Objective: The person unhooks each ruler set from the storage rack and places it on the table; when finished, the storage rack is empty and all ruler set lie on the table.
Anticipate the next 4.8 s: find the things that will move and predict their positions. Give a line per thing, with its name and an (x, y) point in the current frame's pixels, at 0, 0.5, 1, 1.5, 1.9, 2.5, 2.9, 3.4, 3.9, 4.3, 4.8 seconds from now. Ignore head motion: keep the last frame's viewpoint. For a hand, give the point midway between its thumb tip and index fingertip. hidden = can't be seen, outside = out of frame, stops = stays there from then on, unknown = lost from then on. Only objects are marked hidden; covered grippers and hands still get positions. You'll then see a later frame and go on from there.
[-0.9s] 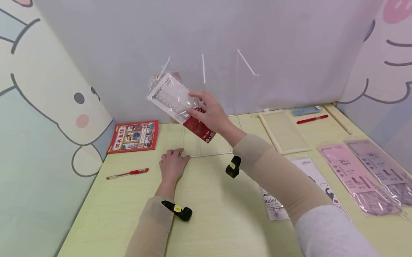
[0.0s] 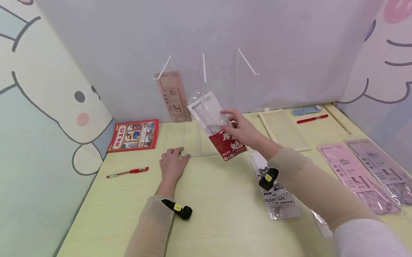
red and white ruler set: (216, 126) (228, 148) (229, 166) (235, 182) (235, 187) stops
right hand: (222, 119) (230, 140) (232, 159) (238, 176) (239, 183) (234, 172) (213, 140) (192, 114) (179, 109) (175, 107) (181, 102)

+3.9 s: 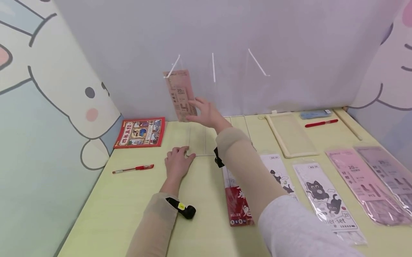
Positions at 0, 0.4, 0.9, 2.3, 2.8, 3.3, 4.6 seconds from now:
pink ruler set: (182, 96) (180, 96) (187, 98) (192, 109) (190, 108) (215, 125) (212, 191)
right hand: (186, 108) (182, 106) (189, 102) (197, 102) (197, 102) (217, 115) (214, 183)

